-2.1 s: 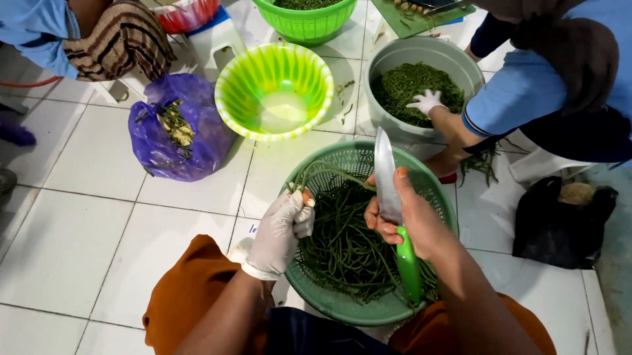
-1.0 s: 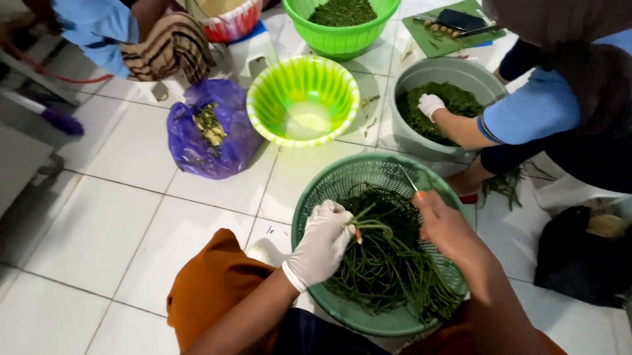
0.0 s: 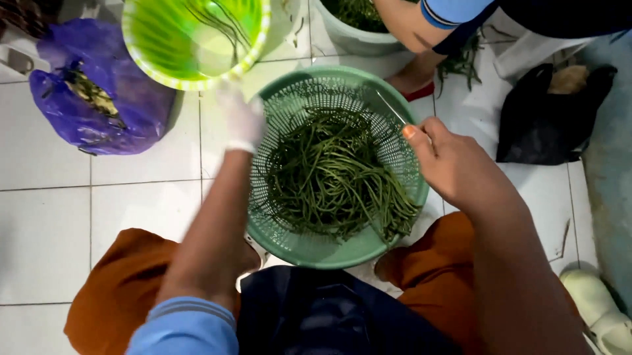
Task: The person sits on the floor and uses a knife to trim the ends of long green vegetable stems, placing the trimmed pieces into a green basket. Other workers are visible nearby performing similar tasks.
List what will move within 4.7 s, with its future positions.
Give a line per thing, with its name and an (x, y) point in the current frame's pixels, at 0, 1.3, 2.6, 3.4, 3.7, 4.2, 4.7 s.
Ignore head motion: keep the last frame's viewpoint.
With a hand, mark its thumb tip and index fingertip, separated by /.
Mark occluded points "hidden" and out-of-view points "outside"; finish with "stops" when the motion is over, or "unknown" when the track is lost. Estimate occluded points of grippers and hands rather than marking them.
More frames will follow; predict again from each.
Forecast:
knife with green handle: (403, 122) (439, 149) (327, 166) (273, 172) (307, 161) (320, 156) (323, 144)
bunch of long green beans: hidden hidden (296, 163) (201, 147) (266, 162) (283, 169) (286, 171)
left hand: (253, 98)/(231, 77) (338, 175)/(343, 167) (320, 205)/(325, 194) (214, 152)/(233, 159) (273, 179)/(292, 196) (285, 193)/(305, 210) (287, 193)/(307, 211)
right hand: (410, 128)/(423, 153) (434, 155)/(444, 169) (304, 166)/(295, 167) (273, 187)/(273, 175) (295, 148)/(281, 115) (310, 136)/(294, 150) (316, 131)/(311, 147)

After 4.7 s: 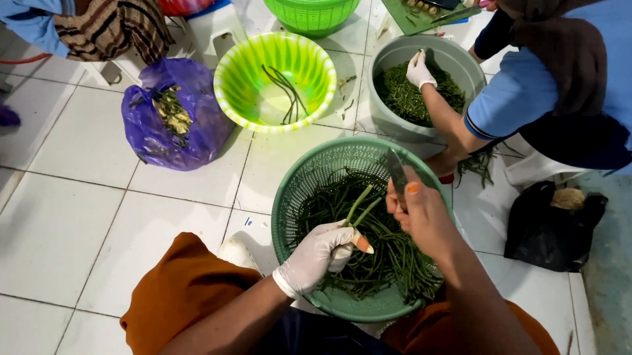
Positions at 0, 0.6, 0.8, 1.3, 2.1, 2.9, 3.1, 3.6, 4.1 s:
knife with green handle: (403, 195) (375, 193) (373, 187) (391, 175) (419, 194) (316, 323) (369, 229) (375, 207) (376, 199)
bunch of long green beans: (357, 212) (359, 222) (360, 220) (370, 225) (368, 201) (322, 194) (333, 200) (348, 200) (359, 200)
left hand: (354, 231)/(368, 250) (355, 238)/(365, 253) (354, 234)/(364, 252) (362, 238)/(372, 259) (343, 210)/(360, 230) (327, 198)/(344, 200) (336, 205)/(348, 214) (351, 214)/(359, 222) (358, 221)/(368, 227)
right hand: (407, 184)/(385, 197) (380, 197)/(382, 192) (378, 190)/(378, 206) (387, 177)/(395, 172) (388, 193)/(374, 196) (320, 341)/(305, 325) (371, 239)/(352, 237) (381, 204)/(368, 206) (378, 199)/(369, 200)

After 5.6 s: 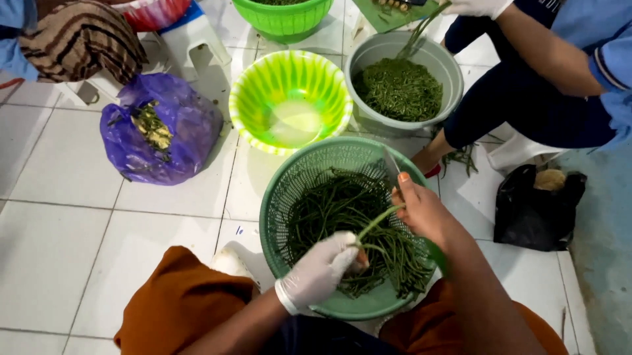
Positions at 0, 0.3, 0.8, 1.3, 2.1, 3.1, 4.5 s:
knife with green handle: (403, 185) (414, 184) (437, 185) (439, 205) (464, 231) (399, 201) (334, 259)
bunch of long green beans: (373, 224) (329, 129) (292, 116) stops
bunch of long green beans: hidden hidden hidden hidden hidden (383, 205) (327, 200)
left hand: (356, 248)/(362, 263) (333, 139)/(342, 150) (289, 151)/(291, 152) (348, 238)/(345, 229) (359, 225)/(368, 221) (383, 204)/(388, 196) (326, 190)/(343, 178)
right hand: (400, 173)/(396, 213) (419, 185)/(409, 210) (441, 187)/(439, 194) (437, 206)/(445, 213) (451, 232)/(459, 238) (393, 207)/(403, 217) (317, 245)/(320, 241)

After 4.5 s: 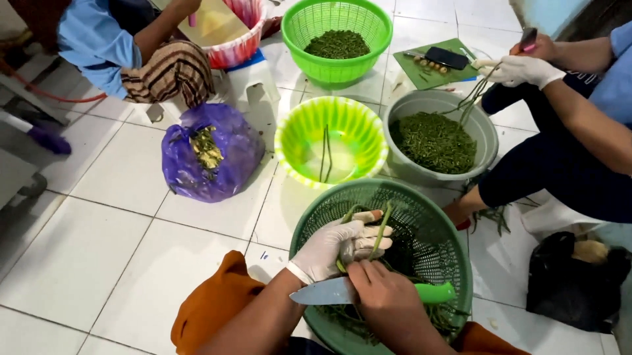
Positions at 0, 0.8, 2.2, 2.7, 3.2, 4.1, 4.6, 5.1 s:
knife with green handle: (365, 292) (385, 255) (402, 224) (409, 232) (425, 230) (324, 336) (416, 233) (410, 234)
bunch of long green beans: (363, 235) (362, 221) (369, 241) (365, 238) (366, 221) (331, 225) (359, 224) (366, 235)
left hand: (364, 225)/(380, 216) (357, 223)/(377, 200) (380, 242)/(378, 240) (380, 238)/(381, 237) (357, 228)/(366, 223) (339, 205)/(343, 209) (369, 231)/(369, 226) (375, 244)/(374, 240)
right hand: (350, 276)/(353, 272) (366, 248)/(366, 258) (412, 225)/(391, 224) (390, 232)/(385, 227) (394, 230)/(391, 225) (323, 353)/(323, 335) (423, 220)/(397, 203) (418, 219)/(392, 228)

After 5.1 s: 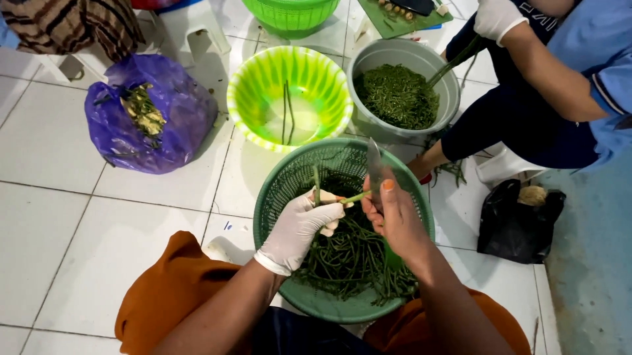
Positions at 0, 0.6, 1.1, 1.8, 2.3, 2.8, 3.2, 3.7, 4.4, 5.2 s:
knife with green handle: (379, 195) (386, 199) (423, 203) (421, 159) (373, 185) (432, 180) (406, 193) (375, 201) (389, 191) (384, 209)
bunch of long green beans: (334, 200) (333, 203) (298, 177) (329, 195) (344, 198) (370, 181) (360, 181) (305, 168) (372, 173) (360, 213)
left hand: (344, 209)/(342, 204) (344, 213)/(341, 206) (301, 186)/(313, 174) (325, 213)/(332, 201) (336, 208)/(339, 198) (341, 211)/(346, 206) (348, 199)/(358, 194) (317, 175)/(324, 165) (334, 203)/(333, 185) (362, 226)/(362, 215)
right hand: (388, 180)/(361, 191) (363, 193)/(359, 190) (395, 206)/(400, 221) (400, 153)/(400, 128) (361, 190)/(352, 183) (409, 165)/(403, 159) (385, 174)/(385, 173) (358, 193)/(347, 186) (380, 193)/(378, 185) (365, 217)/(364, 221)

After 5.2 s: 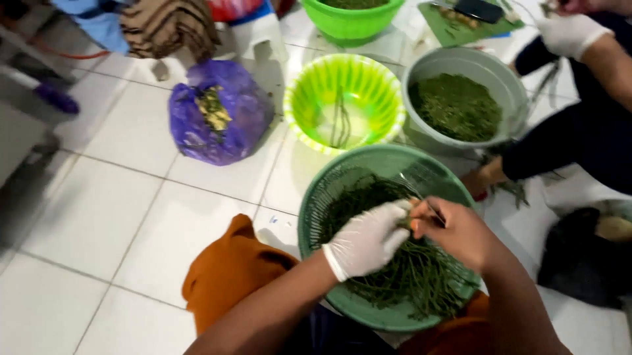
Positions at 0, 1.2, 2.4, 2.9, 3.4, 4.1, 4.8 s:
knife with green handle: (434, 215) (455, 205) (414, 196) (436, 209) (439, 209) (433, 127) hidden
bunch of long green beans: (409, 217) (410, 208) (406, 215) (399, 209) (405, 211) (389, 111) (317, 128)
left hand: (409, 230)/(411, 219) (407, 216)/(413, 219) (401, 225)/(404, 229) (397, 219)/(401, 231) (400, 218)/(409, 212) (363, 248)/(362, 237) (352, 259)/(351, 238)
right hand: (414, 221)/(412, 225) (425, 211)/(421, 203) (427, 194)/(404, 205) (420, 189)/(405, 188) (407, 210)/(397, 196) (404, 115)/(406, 100) (421, 261)/(424, 268)

